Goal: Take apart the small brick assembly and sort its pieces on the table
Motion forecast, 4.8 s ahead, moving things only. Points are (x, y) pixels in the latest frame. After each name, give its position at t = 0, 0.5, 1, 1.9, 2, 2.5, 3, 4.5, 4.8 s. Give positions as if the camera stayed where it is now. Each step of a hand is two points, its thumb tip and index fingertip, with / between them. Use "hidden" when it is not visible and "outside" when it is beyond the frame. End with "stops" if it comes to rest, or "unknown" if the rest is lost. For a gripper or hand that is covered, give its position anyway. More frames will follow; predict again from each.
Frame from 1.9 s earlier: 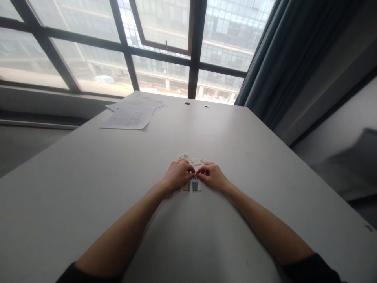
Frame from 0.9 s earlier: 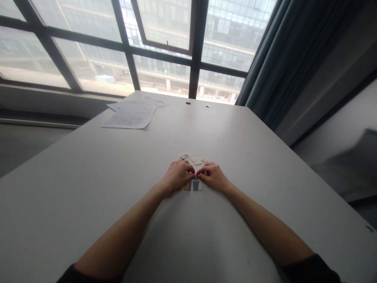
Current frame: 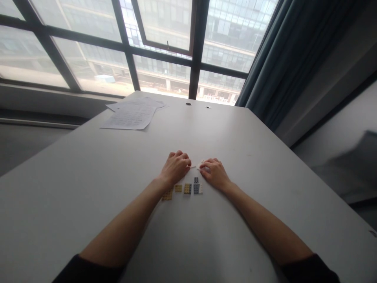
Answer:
white square tile: (196, 166) (196, 168) (198, 167) (207, 205) (205, 204) (200, 203) stops
narrow white plate: (205, 163) (205, 163) (205, 163) (205, 163) (205, 163) (205, 163) (205, 163) (207, 185) (206, 188)
left hand: (189, 166)/(191, 168) (191, 170)/(190, 169) (196, 167)/(195, 164) (196, 212)/(196, 203) (196, 213)/(197, 202) (198, 224)/(201, 211) (198, 224)/(202, 210) (161, 173)/(161, 171) (161, 174)/(162, 172)
right hand: (201, 171)/(199, 169) (202, 170)/(200, 168) (201, 169)/(200, 165) (210, 210)/(207, 201) (209, 211)/(206, 199) (208, 215)/(202, 208) (207, 215)/(201, 207) (208, 190)/(206, 180) (210, 190)/(207, 183)

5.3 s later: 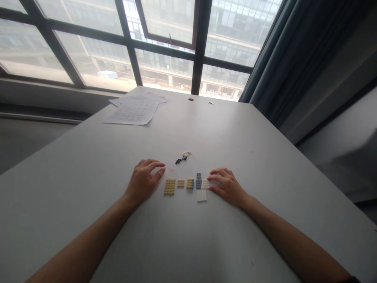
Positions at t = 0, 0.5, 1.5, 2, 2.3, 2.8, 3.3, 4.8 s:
small black clip piece: (177, 162) (177, 162) (178, 163) (177, 166) (177, 165) (177, 167) (176, 166) (185, 172)
small black clip piece: (180, 160) (180, 160) (180, 160) (180, 160) (180, 160) (179, 160) (182, 161) (190, 171)
left hand: (164, 169)/(164, 167) (164, 169)/(164, 168) (177, 163)/(177, 162) (174, 164)/(175, 165) (176, 166)/(179, 167) (175, 167)/(177, 167) (175, 167)/(176, 167) (183, 171)/(184, 173)
right hand: (210, 187)/(208, 180) (209, 187)/(208, 179) (212, 183)/(210, 177) (208, 175)/(205, 170) (187, 162)/(185, 157) (183, 163)/(179, 162) (184, 165)/(182, 159) (193, 171)/(193, 171)

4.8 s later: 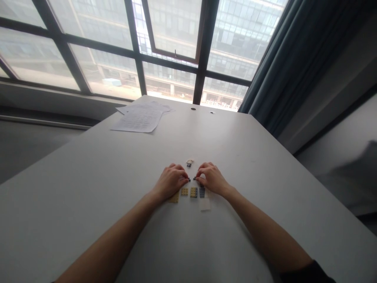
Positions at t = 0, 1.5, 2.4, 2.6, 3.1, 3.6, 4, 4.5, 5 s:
black square brick: (188, 165) (188, 165) (189, 166) (192, 167) (207, 168) (209, 180) stops
left hand: (188, 179)/(188, 181) (191, 181)/(191, 184) (178, 166)/(178, 169) stops
right hand: (197, 179)/(197, 179) (197, 182)/(197, 183) (190, 166)/(189, 165) (193, 169)/(192, 168) (209, 166)/(207, 169) (210, 178)/(208, 179) (213, 182)/(208, 180) stops

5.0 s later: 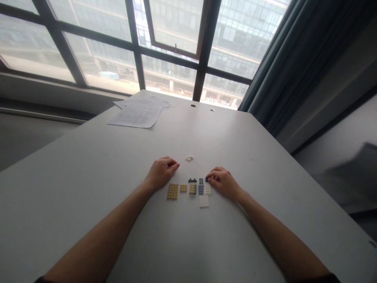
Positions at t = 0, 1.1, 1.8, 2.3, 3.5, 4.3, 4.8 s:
black square brick: (207, 179) (192, 174) stops
small white brick: (191, 158) (191, 158) (204, 161) (215, 162) (209, 182) stops
small white curved piece: (188, 159) (188, 159) (188, 157) hidden (207, 174) (210, 176) (210, 176)
left hand: (179, 164)/(178, 167) (179, 165)/(179, 167) (189, 161)/(189, 157) (194, 162)/(194, 161) (207, 173)/(208, 173) (171, 200)/(173, 178) (173, 197)/(174, 182)
right hand: (210, 179)/(206, 179) (195, 160)/(191, 155) (204, 163)/(203, 161) (217, 158)/(215, 163) (212, 182)/(209, 181) (223, 196)/(218, 194) (221, 197)/(217, 194)

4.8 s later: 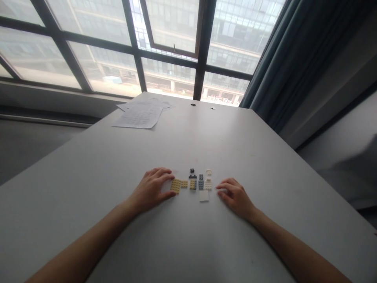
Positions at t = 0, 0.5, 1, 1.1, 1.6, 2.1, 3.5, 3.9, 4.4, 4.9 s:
white square tile: (204, 196) (204, 196) (204, 196) (204, 196) (204, 196) (204, 196) (204, 196) (204, 196) (242, 197) (260, 191)
narrow white plate: (210, 186) (210, 186) (232, 184) (236, 184) (258, 182) (262, 182) stops
narrow gray plate: (202, 186) (202, 186) (204, 183) (210, 183) (253, 181) stops
narrow gray plate: (200, 186) (200, 186) (200, 186) (200, 186) (200, 186) (200, 186) (253, 181) stops
narrow white plate: (206, 186) (206, 186) (229, 184) (233, 183) (256, 182) (259, 182) stops
left hand: (174, 192)/(175, 179) (177, 201)/(184, 189) (175, 196)/(178, 191) stops
right hand: (220, 192)/(216, 189) (219, 195)/(215, 192) (198, 205)/(202, 190) (205, 204)/(208, 191) (254, 194)/(252, 185) (218, 204)/(219, 188) (259, 193)/(257, 184) (212, 218)/(212, 198) (239, 215)/(237, 199) (260, 204)/(258, 193)

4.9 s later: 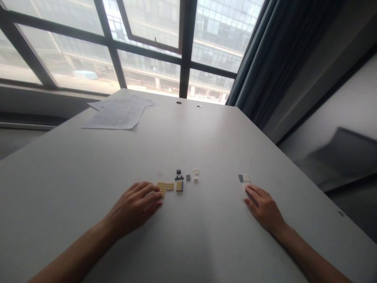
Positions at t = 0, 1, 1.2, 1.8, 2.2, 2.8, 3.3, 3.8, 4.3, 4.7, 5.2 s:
small gray square plate: (188, 178) (188, 178) (188, 178) (188, 178) (188, 178) (188, 178) hidden hidden hidden (190, 175) (234, 169)
small white brick: (196, 179) (196, 179) (196, 179) hidden hidden (245, 173) (245, 173) (245, 173) (245, 173) (245, 173) hidden
small white curved piece: (196, 172) (195, 172) (195, 172) (238, 163) (244, 169) (243, 169) (243, 169) (243, 169) (243, 169) (243, 169) hidden
right hand: (246, 199)/(244, 188) (200, 184)/(194, 177) (202, 182)/(195, 180) (242, 166)/(237, 165) (251, 173)/(245, 172) (249, 159)/(248, 158) (175, 195)/(181, 178) (170, 197)/(178, 182) (176, 194)/(181, 178) (185, 191)/(187, 178) (231, 176)/(232, 172)

